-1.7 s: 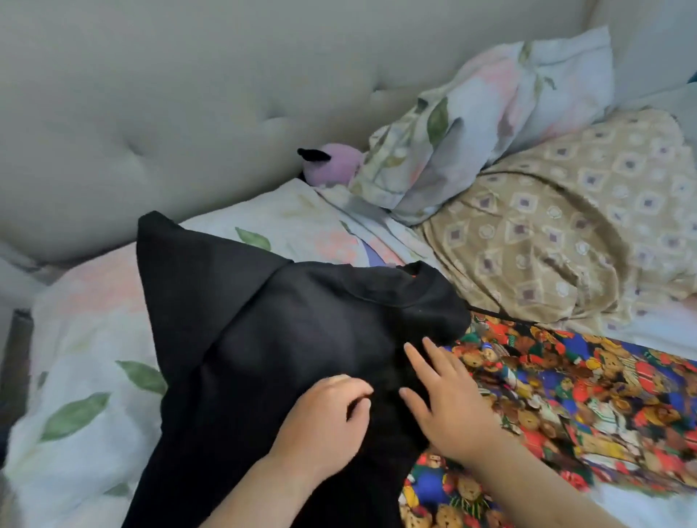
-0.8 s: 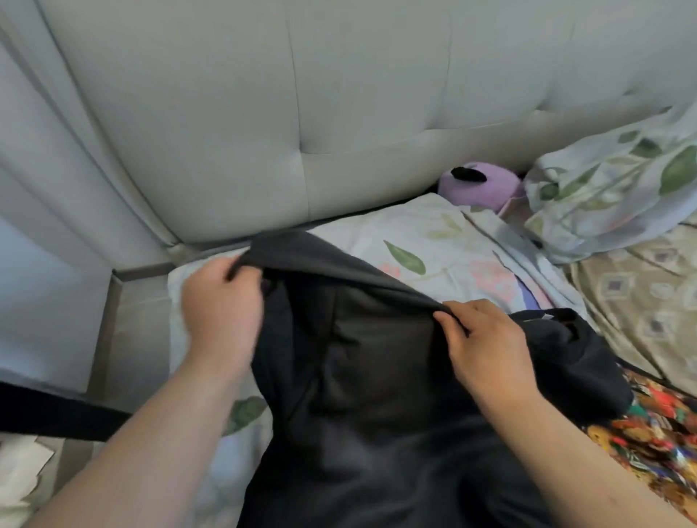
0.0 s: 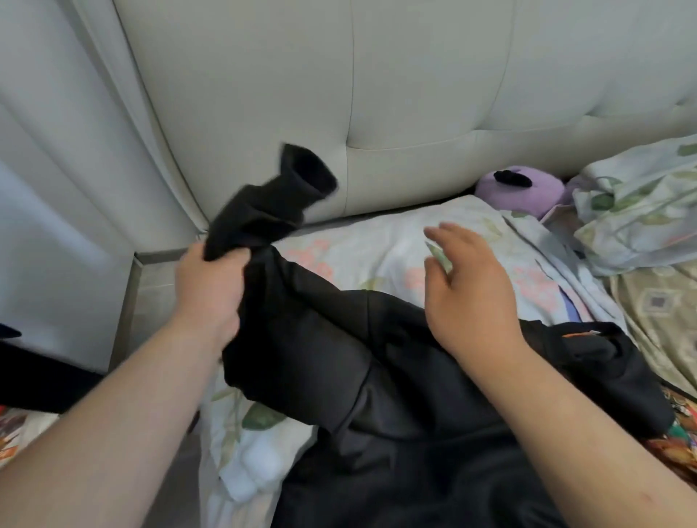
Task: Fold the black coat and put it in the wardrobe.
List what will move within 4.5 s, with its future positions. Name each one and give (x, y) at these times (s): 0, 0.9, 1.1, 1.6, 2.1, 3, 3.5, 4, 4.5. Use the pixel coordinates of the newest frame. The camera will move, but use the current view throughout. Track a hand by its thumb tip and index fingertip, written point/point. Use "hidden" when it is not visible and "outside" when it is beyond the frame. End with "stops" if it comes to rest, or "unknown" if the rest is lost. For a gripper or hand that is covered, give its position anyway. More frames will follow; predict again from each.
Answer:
black sweatshirt with teddy bear print: (436, 446) (405, 379) (428, 393) outside outside (454, 524) (454, 516) outside outside
left hand: (248, 249)/(245, 241) (199, 152)/(225, 126) (304, 228)/(329, 196) (379, 496)/(376, 386) (342, 422)/(353, 420) (316, 386)/(330, 369) (341, 401)/(347, 387) (344, 412)/(346, 398) (334, 402)/(308, 431)
right hand: (426, 254)/(420, 224) (399, 242)/(408, 225) (435, 176)/(375, 231) (465, 420)/(428, 402) outside (415, 279)/(413, 288) outside outside outside

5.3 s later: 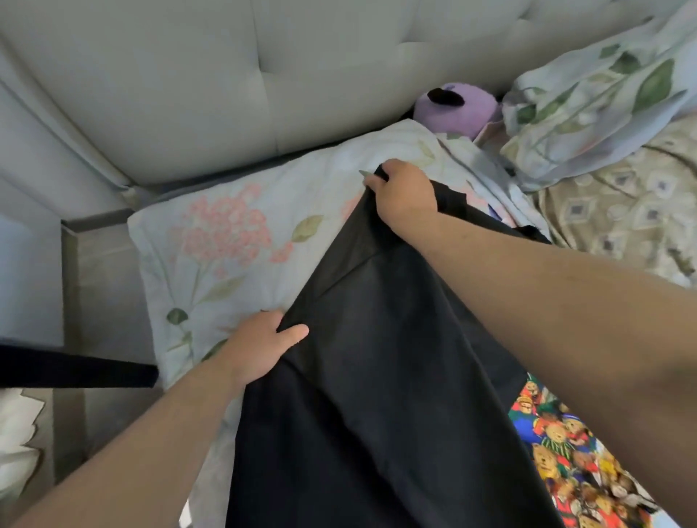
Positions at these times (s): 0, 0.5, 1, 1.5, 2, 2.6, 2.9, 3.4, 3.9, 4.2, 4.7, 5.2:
black sweatshirt with teddy bear print: (408, 392) (411, 381) (418, 388) (386, 384) (407, 387) (429, 380) (426, 381) (432, 375) (429, 372) (447, 360) (508, 366) (548, 359)
left hand: (303, 325)/(302, 331) (268, 320)/(256, 333) (285, 338)/(273, 322) (230, 313)/(231, 338) (321, 276)/(318, 234) (336, 235)/(327, 199) (347, 236)/(333, 198) (353, 252)/(332, 214) (357, 247)/(337, 211) (377, 247)/(353, 211) (632, 408)/(631, 339) (626, 414)/(604, 330)
right hand: (371, 173)/(385, 189) (374, 230)/(375, 184) (388, 222)/(379, 198) (293, 175)/(307, 179) (481, 321)/(486, 315) (549, 349)/(551, 349) (523, 333)/(531, 326) (461, 326)/(474, 286) (457, 319)/(470, 275) (582, 366)/(573, 353) outside outside

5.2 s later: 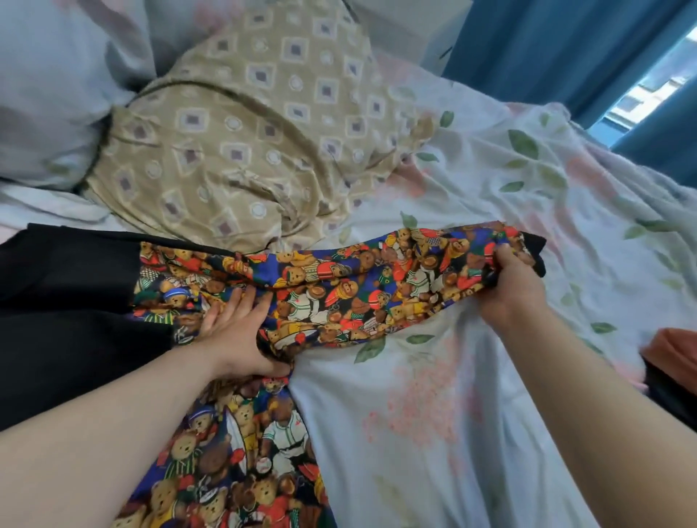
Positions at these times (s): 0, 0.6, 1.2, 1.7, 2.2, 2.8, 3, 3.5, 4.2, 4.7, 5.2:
black sweatshirt with teddy bear print: (153, 376) outside outside outside (19, 463) (48, 443) (65, 432) (88, 417) outside outside outside
left hand: (291, 366)/(264, 286) outside outside outside outside (218, 258)/(211, 209) (219, 236)/(215, 212) (224, 215)/(205, 197) outside outside outside
right hand: (491, 244)/(483, 242) outside/(41, 375) outside (198, 302)/(187, 287) (184, 233)/(210, 230) (223, 349)/(228, 354) (225, 347)/(241, 358) (236, 345)/(256, 370) (245, 346)/(253, 369) (232, 359)/(249, 369) outside

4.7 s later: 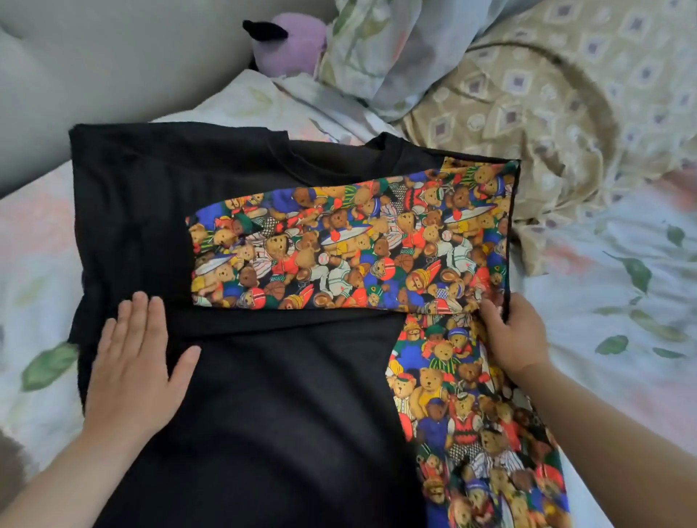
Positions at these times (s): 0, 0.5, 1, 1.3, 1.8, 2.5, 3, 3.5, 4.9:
black sweatshirt with teddy bear print: (305, 327) (308, 363) (302, 382) (311, 382) (304, 315) (306, 257) (302, 264) (386, 431) (451, 426)
left hand: (190, 346)/(146, 305) outside outside outside outside (95, 139)/(101, 147) (137, 189)/(145, 188) (176, 307)/(181, 290) (421, 416)/(411, 338)
right hand: (482, 301)/(492, 315) outside/(540, 521) outside outside (647, 371)/(633, 362) (511, 137)/(514, 154) (470, 219)/(469, 217) (638, 375)/(625, 364) (521, 438)/(543, 385)

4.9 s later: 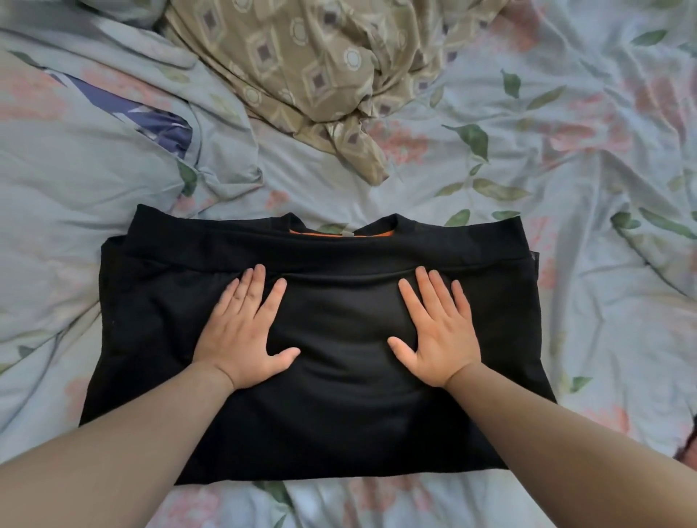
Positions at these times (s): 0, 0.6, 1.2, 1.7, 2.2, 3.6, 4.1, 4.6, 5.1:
black sweatshirt with teddy bear print: (325, 348) (320, 357) (285, 397) (208, 392) (213, 379) (214, 353) (226, 340) (226, 343) (214, 360)
left hand: (294, 349)/(272, 279) (319, 395)/(307, 333) (324, 333)/(341, 306) (94, 377)/(174, 376) (154, 396)/(130, 374) (197, 363)/(172, 297) (199, 310)/(176, 250) (197, 308)/(177, 250) (129, 409)/(112, 418)
right hand: (391, 335)/(406, 281) (523, 335)/(559, 318) (437, 388)/(430, 299) (122, 417)/(154, 343) (296, 386)/(302, 343) (255, 357)/(269, 305) (263, 295)/(276, 243) (264, 295)/(276, 243) (285, 405)/(304, 394)

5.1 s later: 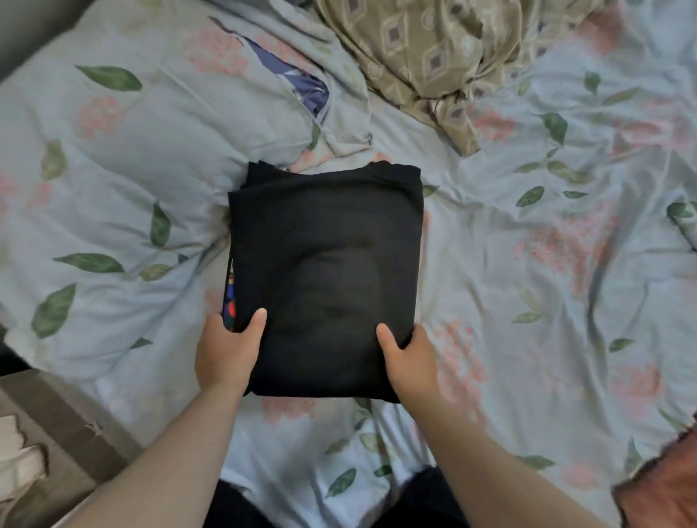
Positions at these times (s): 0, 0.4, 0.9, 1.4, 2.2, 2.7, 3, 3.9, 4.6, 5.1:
black sweatshirt with teddy bear print: (325, 283) (327, 372) (326, 394) (326, 394) (331, 340) (332, 302) (326, 315) stops
left hand: (262, 311)/(242, 319) (265, 437)/(267, 453) (268, 465)/(275, 482) (243, 442)/(249, 439) (199, 461)/(213, 390) (260, 276)/(252, 297) (252, 295)/(251, 308) (297, 317)/(279, 277) (296, 320)/(281, 280) (327, 329)/(296, 303)
right hand: (381, 324)/(392, 320) (404, 430)/(398, 424) (327, 450)/(317, 415) (436, 459)/(400, 407) (407, 340)/(399, 339) (400, 271)/(403, 272) (407, 269)/(412, 299) (348, 316)/(373, 267) (349, 315)/(372, 272) (352, 311)/(373, 267)

